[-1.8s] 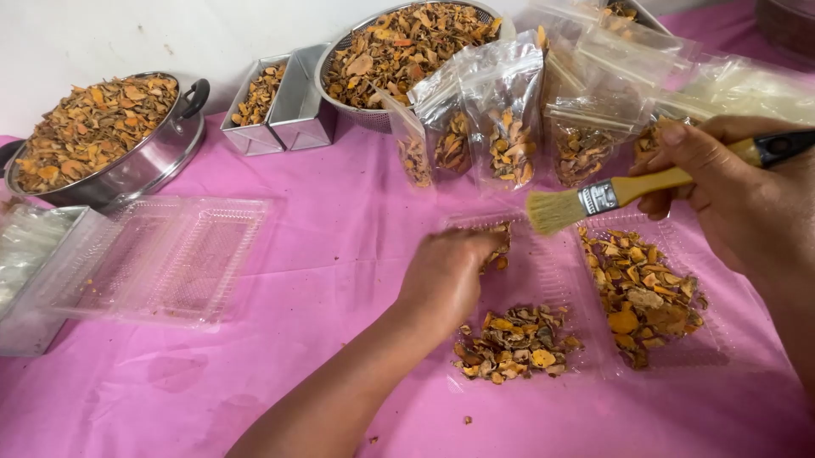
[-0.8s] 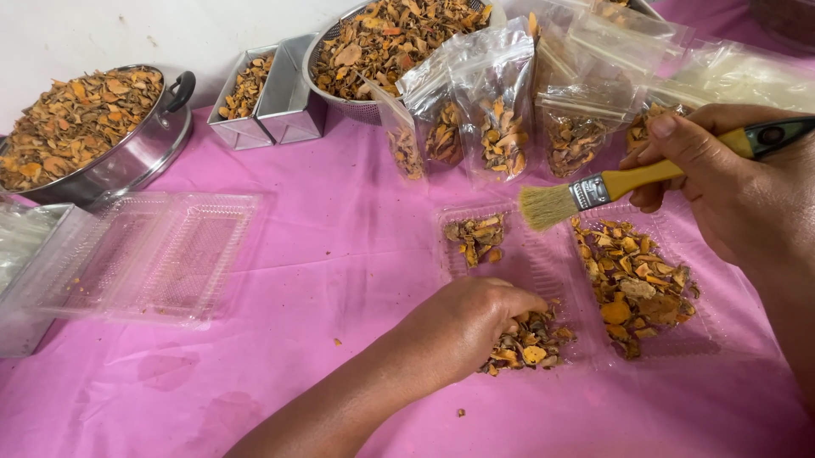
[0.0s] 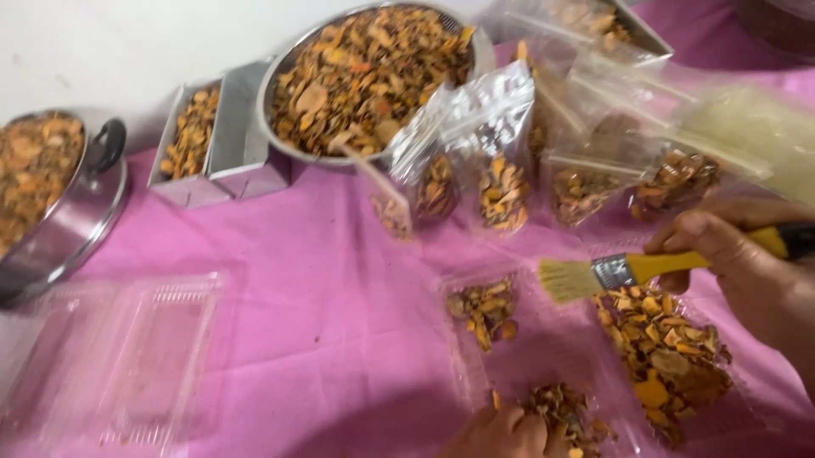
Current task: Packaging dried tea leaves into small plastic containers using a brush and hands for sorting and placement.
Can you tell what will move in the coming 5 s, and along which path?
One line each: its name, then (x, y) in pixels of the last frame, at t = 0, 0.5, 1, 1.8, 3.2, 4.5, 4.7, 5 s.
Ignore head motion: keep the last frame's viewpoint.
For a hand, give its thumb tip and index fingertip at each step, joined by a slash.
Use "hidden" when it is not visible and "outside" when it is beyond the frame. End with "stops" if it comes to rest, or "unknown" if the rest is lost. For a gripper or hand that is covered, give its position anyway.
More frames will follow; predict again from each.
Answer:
yellow paintbrush with black handle tip: (681, 260) (704, 276) (685, 284) (719, 329) (706, 294) (735, 309) (701, 358) (671, 365)
left hand: (541, 439)/(541, 451) (545, 452)/(535, 435) (540, 439)/(539, 413) (539, 383)/(528, 365) (502, 425)/(533, 438) (511, 352)/(509, 326) stops
right hand: (685, 228)/(666, 242) (702, 238)/(683, 258) (676, 242)/(661, 263) (742, 300)/(696, 312) (715, 268)/(691, 272) (791, 280)/(739, 298) (676, 322)/(661, 349) (653, 318)/(644, 345)

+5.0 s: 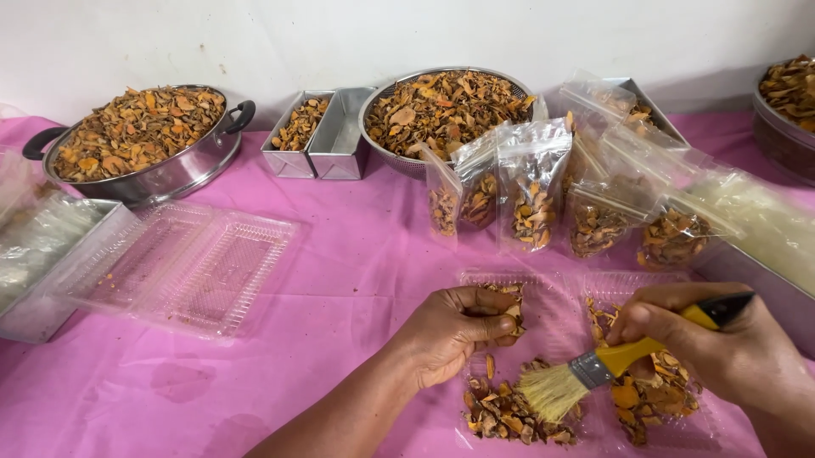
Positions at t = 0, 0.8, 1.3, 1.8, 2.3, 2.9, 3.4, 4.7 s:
yellow paintbrush with black handle tip: (637, 351) (661, 288) (667, 275) (678, 273) (671, 277) (671, 278) (671, 279) (655, 282)
small dried orange-brown slice: (513, 313) (517, 320) (517, 291) hidden hidden hidden hidden hidden
left hand: (509, 323)/(512, 306) (517, 326)/(521, 311) (504, 296)/(517, 286) (506, 292)/(520, 291) (512, 386)/(535, 404) (481, 391)/(515, 399) (475, 390)/(510, 407) (492, 369)/(506, 387)
right hand: (628, 309)/(618, 335) (675, 260)/(659, 274) (660, 243)/(646, 252) (668, 238)/(658, 260) (659, 239)/(647, 262) (662, 241)/(650, 264) (660, 241)/(652, 265) (644, 257)/(634, 266)

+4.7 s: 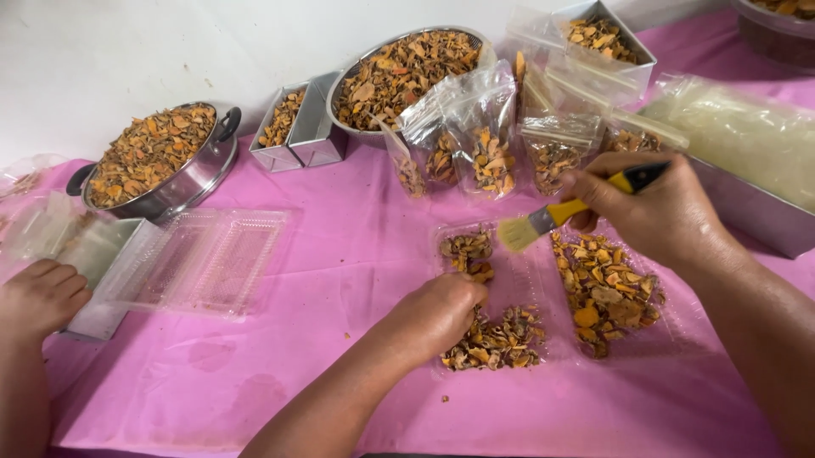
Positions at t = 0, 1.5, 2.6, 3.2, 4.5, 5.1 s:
yellow paintbrush with black handle tip: (581, 204) (560, 216) (567, 201) (571, 201) (550, 207) (552, 208)
left hand: (457, 310)/(472, 324) (464, 265)/(466, 253) (473, 285)/(456, 294) (465, 298)/(481, 305) (481, 315)/(457, 323) (480, 321)/(488, 323)
right hand: (565, 181)/(562, 192) (568, 206)/(552, 218) (557, 179)/(551, 194) (564, 177)/(549, 193) (536, 203)/(537, 199) (539, 205)/(541, 202)

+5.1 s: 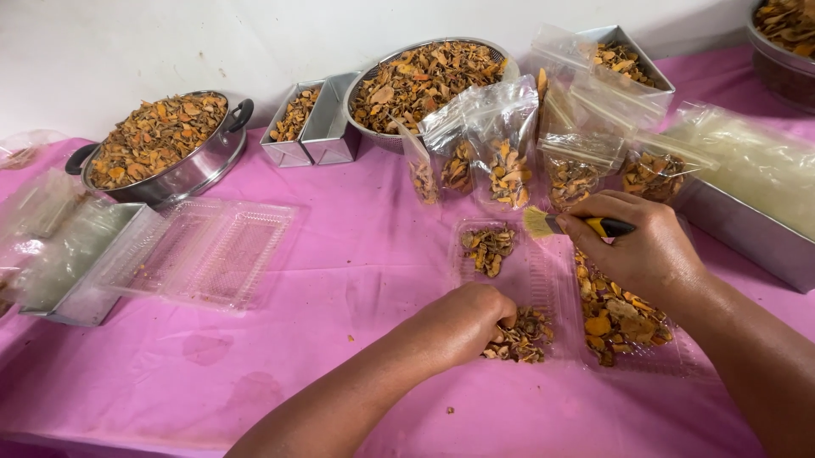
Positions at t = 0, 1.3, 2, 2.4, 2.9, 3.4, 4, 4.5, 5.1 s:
yellow paintbrush with black handle tip: (577, 225) (623, 231) (622, 218) (616, 221) (598, 238) (595, 237) (597, 237) (582, 240) (623, 206)
curved dried brown slice: hidden hidden (454, 439) (454, 439) (464, 457) hidden hidden (473, 260) hidden
left hand: (492, 333)/(500, 336) (488, 271)/(495, 262) (479, 231)/(479, 247) (465, 275)/(494, 247) outside/(459, 431) (437, 449)/(448, 439) (439, 437)/(445, 429) (470, 259)/(475, 255) (482, 321)/(494, 334)
right hand: (565, 221)/(566, 218) (625, 214)/(609, 225) (607, 200)/(607, 206) (599, 202)/(602, 207) (576, 219)/(573, 227) (575, 220)/(571, 229) (575, 219)/(574, 228) (573, 231)/(565, 228) (613, 182)/(609, 191)

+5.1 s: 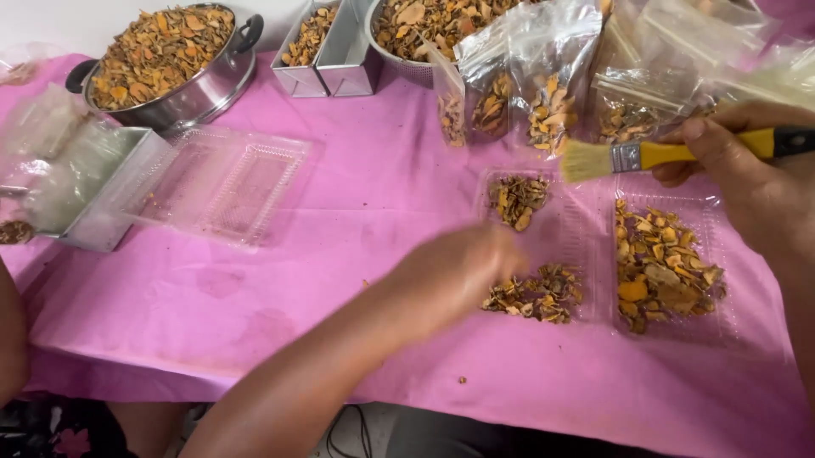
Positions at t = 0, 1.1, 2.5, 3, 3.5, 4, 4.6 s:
yellow paintbrush with black handle tip: (690, 151) (687, 151) (690, 152) (719, 161) (711, 163) (694, 179) (686, 161)
small dried orange-brown slice: hidden hidden hidden (559, 256) (546, 208) (547, 197) hidden
left hand: (507, 271)/(518, 285) (526, 172)/(523, 172) (514, 281)/(529, 296) (556, 265)/(561, 257) (539, 219)/(547, 208) (537, 208)/(541, 199) (519, 189)/(534, 184)
right hand: (685, 122)/(674, 134) (678, 128)/(663, 132) (668, 124)/(672, 143) (726, 135)/(697, 146) (733, 138)/(706, 151) (694, 149)/(684, 155) (687, 133)/(681, 141)

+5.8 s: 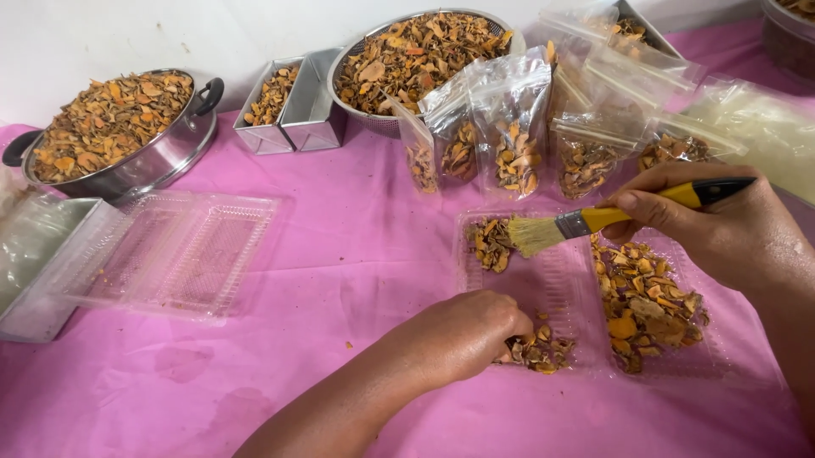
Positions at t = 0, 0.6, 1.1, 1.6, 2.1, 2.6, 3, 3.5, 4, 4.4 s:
yellow paintbrush with black handle tip: (628, 212) (631, 210) (641, 206) (630, 224) (639, 237) (652, 214) (624, 226) (648, 223) (621, 239) (678, 183)
small dried orange-brown slice: hidden hidden hidden (503, 238) (515, 248) (516, 246) (513, 247) (509, 242) (503, 237) (500, 209)
left hand: (491, 349)/(523, 344) (467, 340)/(493, 362) (514, 333)/(535, 333) (503, 248)/(511, 232) (511, 250)/(511, 243) (512, 253)/(511, 243) (511, 253)/(506, 243) (511, 249)/(506, 242) (500, 247)/(498, 237) (502, 221)/(505, 207)
right hand: (623, 204)/(614, 203) (618, 197)/(611, 199) (631, 193)/(622, 194) (645, 202)/(618, 220) (639, 206)/(621, 230) (656, 192)/(630, 204) (630, 211)/(602, 225) (656, 190)/(615, 216) (626, 214)/(597, 235) (680, 147)/(654, 174)

